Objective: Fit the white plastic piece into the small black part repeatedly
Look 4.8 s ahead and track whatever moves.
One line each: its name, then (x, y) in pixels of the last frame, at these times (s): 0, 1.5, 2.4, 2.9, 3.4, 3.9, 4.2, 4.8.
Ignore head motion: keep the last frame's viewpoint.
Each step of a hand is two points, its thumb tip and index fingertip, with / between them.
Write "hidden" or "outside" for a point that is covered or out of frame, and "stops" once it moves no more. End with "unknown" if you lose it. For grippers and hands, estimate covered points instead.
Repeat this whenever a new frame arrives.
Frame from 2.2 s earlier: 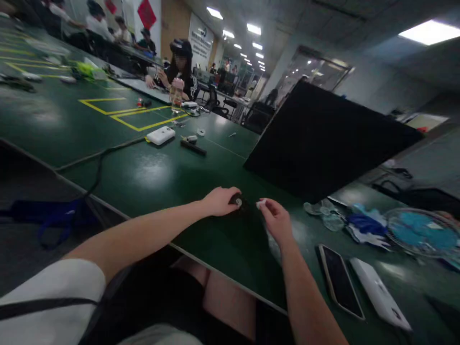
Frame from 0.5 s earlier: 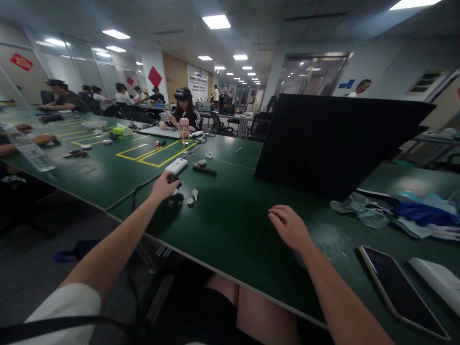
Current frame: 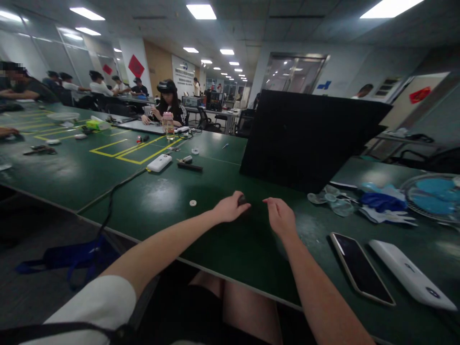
small black plastic housing: (241, 200) (227, 193) (238, 210) (239, 212) (238, 211) stops
white pointed plastic piece: (179, 191) (179, 191) (179, 191) (179, 191) (179, 191) (261, 215) (256, 212) (249, 213)
small white round plastic wheel: (193, 203) hidden (246, 209) (244, 214) (242, 213) (240, 210) stops
left hand: (249, 205)/(242, 197) (237, 196)/(230, 189) (242, 218)/(245, 204) (243, 221)/(246, 208) (242, 218)/(245, 206) (240, 215)/(242, 203) stops
right hand: (270, 198)/(262, 202) (244, 216)/(244, 215) (249, 215)/(247, 214) (247, 216)/(245, 217) (258, 211)/(254, 210) (259, 219)/(256, 213) (254, 214)/(253, 206) (249, 213)/(248, 211)

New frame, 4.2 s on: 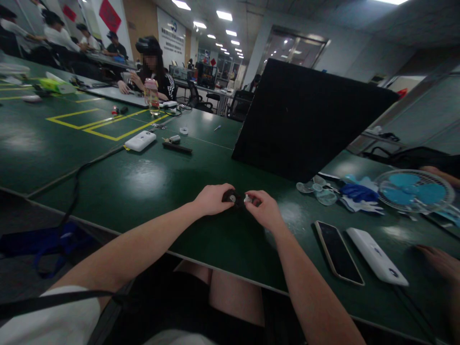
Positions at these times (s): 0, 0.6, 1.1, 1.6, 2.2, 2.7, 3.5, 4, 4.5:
small black plastic housing: (229, 196) (229, 196) (229, 196) (203, 180) (153, 165) (203, 173) (207, 174) (219, 188) (225, 196)
white pointed plastic piece: (247, 199) (240, 200) (241, 201) (214, 185) (166, 175) (192, 187) (242, 209) hidden hidden
small white round plastic wheel: (232, 198) (231, 198) (232, 198) (198, 189) (159, 178) (185, 190) (233, 210) (235, 199) (226, 198)
left hand: (232, 203)/(234, 190) (234, 202)/(233, 190) (233, 203)/(234, 190) (206, 188)/(207, 176) (154, 170)/(159, 157) (208, 175)/(204, 168) (211, 178)/(207, 168) (219, 194)/(221, 180) (227, 205)/(232, 191)
right hand: (246, 202)/(245, 194) (242, 201)/(241, 199) (248, 191)/(250, 209) (259, 186)/(255, 204) (255, 190)/(255, 203) (263, 185)/(258, 201) (231, 213)/(232, 199) (236, 201)/(235, 199) (233, 196)/(231, 190)

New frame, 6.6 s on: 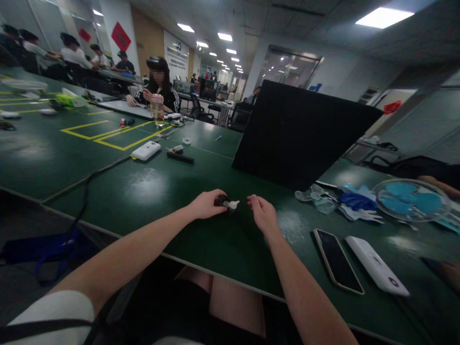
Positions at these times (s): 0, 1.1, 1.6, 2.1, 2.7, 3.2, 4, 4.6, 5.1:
small black plastic housing: (221, 200) (188, 182) (170, 180) (182, 178) (213, 195) (242, 201) (219, 192) (223, 204) (223, 203)
white pointed plastic piece: (234, 204) (198, 186) (178, 183) hidden hidden hidden hidden hidden hidden
small white round plastic wheel: (226, 203) hidden hidden hidden hidden hidden (230, 217) (228, 210) (227, 205)
left hand: (226, 209)/(227, 196) (191, 189)/(193, 178) (166, 185)/(179, 177) (185, 178)/(179, 170) (216, 200)/(214, 187) (241, 206)/(242, 194) (218, 197)/(219, 184) (227, 211)/(231, 199) (226, 209)/(229, 197)
right hand: (252, 195)/(247, 198) (251, 203)/(252, 209) (250, 204)/(251, 209) (251, 206)/(252, 212) (250, 206)/(251, 211) (254, 200)/(253, 208) (226, 221)/(226, 216) (229, 204)/(226, 201) (240, 202)/(242, 199)

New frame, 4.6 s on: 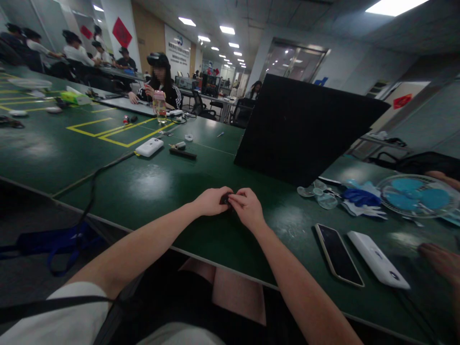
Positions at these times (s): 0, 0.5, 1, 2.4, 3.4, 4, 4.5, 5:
small black plastic housing: (226, 199) (226, 198) (223, 194) (227, 199) (225, 198) (169, 175) (164, 162) (200, 172)
white pointed plastic piece: hidden hidden hidden (241, 204) (235, 202) (175, 180) (173, 177) (195, 186)
small white round plastic wheel: (231, 205) (229, 200) (225, 195) (229, 200) hidden hidden (165, 174) (165, 174)
left hand: (229, 206)/(233, 194) (228, 204)/(231, 192) (225, 200)/(227, 189) (230, 205)/(231, 194) (230, 205)/(230, 194) (169, 181)/(177, 171) (168, 163)/(164, 157) (203, 173)/(198, 168)
right hand: (232, 199)/(228, 197) (242, 197)/(245, 194) (248, 204)/(248, 204) (243, 205)/(239, 200) (240, 199)/(242, 199) (252, 193)/(246, 203) stops

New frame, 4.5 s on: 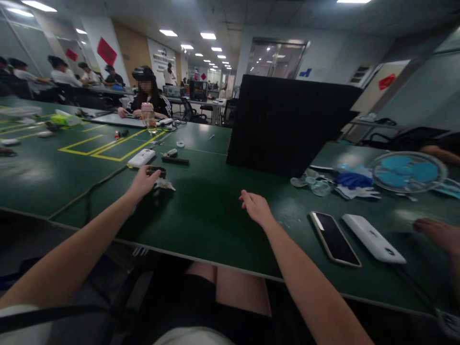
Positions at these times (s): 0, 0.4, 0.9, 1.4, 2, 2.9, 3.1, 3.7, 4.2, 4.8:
small black plastic housing: (157, 172) (193, 177) (236, 198) (212, 181) (201, 187) (204, 192) stops
white pointed plastic piece: (167, 185) (190, 191) (215, 198) (240, 205) (242, 207) hidden hidden hidden hidden (236, 190)
small white round plastic wheel: (159, 183) (159, 183) (159, 183) (159, 183) (235, 208) (234, 195) (234, 192) (212, 192) stops
left hand: (161, 172)/(156, 167) (196, 177)/(191, 173) (239, 193)/(233, 188) (206, 179)/(206, 175) (200, 191)/(200, 178) (205, 196)/(205, 185) (206, 196)/(206, 185) (208, 199)/(209, 187) stops
right hand: (244, 192)/(241, 202) (245, 192)/(241, 202) (235, 213)/(239, 206) (234, 208)/(237, 205) (232, 209)/(235, 204) (241, 200)/(244, 203) (233, 193)/(234, 194) (212, 191)/(213, 195) (211, 193)/(215, 197) (233, 193)/(231, 184)

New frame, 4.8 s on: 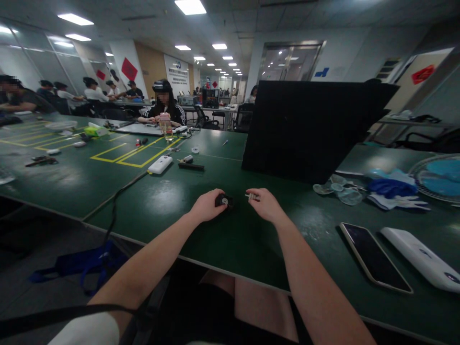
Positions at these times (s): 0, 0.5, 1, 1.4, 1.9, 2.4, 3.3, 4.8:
small black plastic housing: (222, 200) (223, 201) (222, 200) (206, 197) (173, 189) (173, 180) (271, 208) (232, 198)
white pointed plastic piece: (252, 196) (235, 201) (231, 203) (216, 197) (182, 191) (186, 186) hidden hidden
small white round plastic wheel: (225, 201) (226, 203) (216, 201) (209, 198) (195, 197) (181, 196) hidden (250, 217)
left hand: (224, 206)/(225, 195) (225, 207)/(226, 196) (226, 207)/(226, 197) (210, 202)/(209, 192) (174, 195)/(178, 183) (177, 177)/(173, 174) (278, 214)/(274, 203) (233, 204)/(233, 191)
right hand: (249, 200)/(247, 191) (237, 205)/(233, 199) (234, 204)/(229, 203) (250, 195)/(253, 187) (267, 194)/(266, 194) (266, 194)/(264, 200) (289, 185)/(275, 197) (250, 219)/(250, 216)

